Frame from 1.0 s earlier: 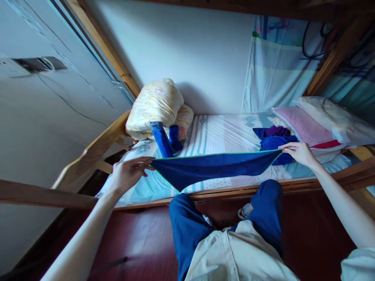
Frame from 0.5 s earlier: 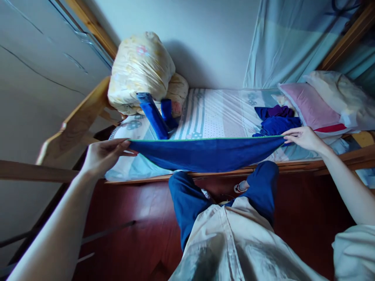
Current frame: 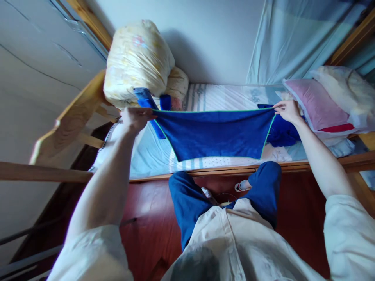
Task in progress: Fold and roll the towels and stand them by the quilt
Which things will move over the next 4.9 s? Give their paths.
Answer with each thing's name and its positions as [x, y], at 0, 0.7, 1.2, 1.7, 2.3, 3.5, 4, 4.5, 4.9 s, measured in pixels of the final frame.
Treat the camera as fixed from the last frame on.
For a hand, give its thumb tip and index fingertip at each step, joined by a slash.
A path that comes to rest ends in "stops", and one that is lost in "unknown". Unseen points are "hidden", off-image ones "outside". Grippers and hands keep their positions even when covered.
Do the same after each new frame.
left hand: [153, 110]/[151, 110] [172, 153]/[175, 153] [178, 165]/[181, 168] [190, 155]/[192, 150] [200, 154]/[195, 149] [199, 153]/[196, 148] [199, 153]/[196, 148] [198, 153]/[195, 148] [221, 146]/[222, 140]
right hand: [270, 107]/[270, 107] [258, 147]/[253, 147] [255, 159]/[252, 160] unknown

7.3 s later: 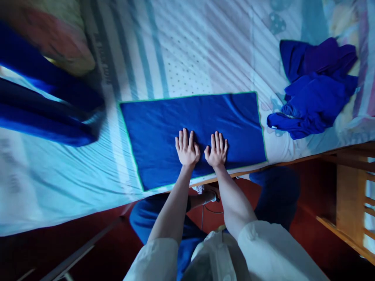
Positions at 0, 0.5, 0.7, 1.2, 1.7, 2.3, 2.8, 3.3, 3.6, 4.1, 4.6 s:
left hand: [198, 144]/[193, 131] [197, 143]/[193, 130] [197, 143]/[193, 130] [198, 143]/[194, 130] [197, 143]/[194, 130] [198, 143]/[194, 130] [198, 143]/[193, 130] [204, 148]/[199, 135] [224, 175]/[224, 162] [205, 178]/[210, 173] [203, 128]/[204, 118]
right hand: [208, 147]/[212, 135] [202, 147]/[201, 135] [200, 145]/[194, 134] [251, 122]/[254, 113] [197, 128]/[193, 116] [247, 101]/[251, 90] [241, 143]/[246, 131] [243, 144]/[248, 133] [240, 154]/[244, 144] [215, 181]/[213, 178] [214, 175]/[211, 179]

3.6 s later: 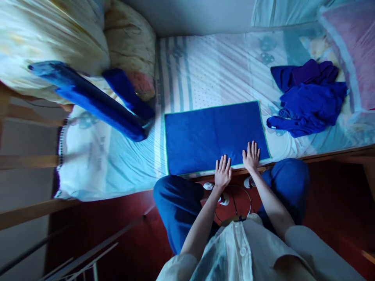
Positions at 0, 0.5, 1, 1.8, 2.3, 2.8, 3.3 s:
blue towel with green trim: [216, 138] [216, 138] [216, 138] [218, 138] [224, 141] [235, 139] [228, 159]
left hand: [230, 168]/[230, 158] [214, 169]/[218, 167] [214, 130]/[215, 124] [215, 110]/[216, 109] [205, 97]/[205, 94] [159, 107]/[152, 101] [100, 173]/[105, 129]
right hand: [244, 150]/[248, 143] [222, 172]/[221, 171] [221, 165]/[219, 170] [223, 164]/[220, 170] [247, 166]/[246, 172] unknown

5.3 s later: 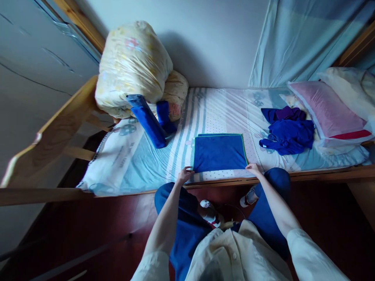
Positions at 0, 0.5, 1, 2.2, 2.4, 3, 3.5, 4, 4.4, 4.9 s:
left hand: [195, 171]/[192, 167] [192, 175]/[191, 171] [196, 160]/[192, 160] [194, 139]/[192, 136] [194, 139]/[191, 134] [201, 136]/[198, 137] [208, 137]/[204, 133] [217, 149]/[215, 143] [219, 159]/[216, 152] [205, 161]/[198, 155]

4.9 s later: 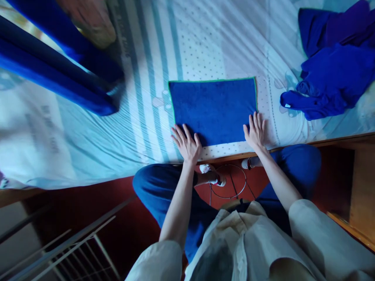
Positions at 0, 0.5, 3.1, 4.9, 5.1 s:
blue towel with green trim: [214, 112] [214, 112] [223, 127] stops
left hand: [196, 133]/[184, 123] [184, 88]/[176, 83] [185, 144]/[184, 142] stops
right hand: [244, 125]/[247, 112] [235, 87]/[240, 72] [256, 144]/[257, 141] [260, 136]/[261, 137] [260, 135]/[259, 136]

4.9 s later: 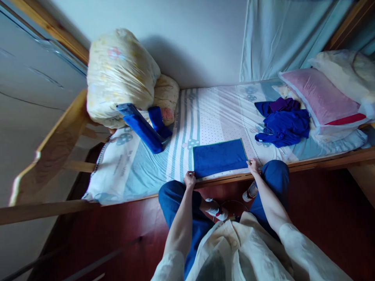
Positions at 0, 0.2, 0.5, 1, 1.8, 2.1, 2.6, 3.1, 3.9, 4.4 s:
left hand: [193, 172]/[195, 172] [194, 172]/[194, 172] [195, 173]/[194, 173] [194, 172]/[193, 170] [198, 176]/[203, 169] [198, 178]/[200, 174] [195, 171]/[195, 170] stops
right hand: [247, 161]/[247, 161] [247, 161]/[247, 162] [247, 161]/[246, 162] [248, 159]/[247, 159] [245, 165]/[240, 163] [247, 166]/[243, 164] [244, 160]/[245, 159] [245, 160]/[246, 163] [245, 161]/[246, 163] [247, 162]/[245, 159]

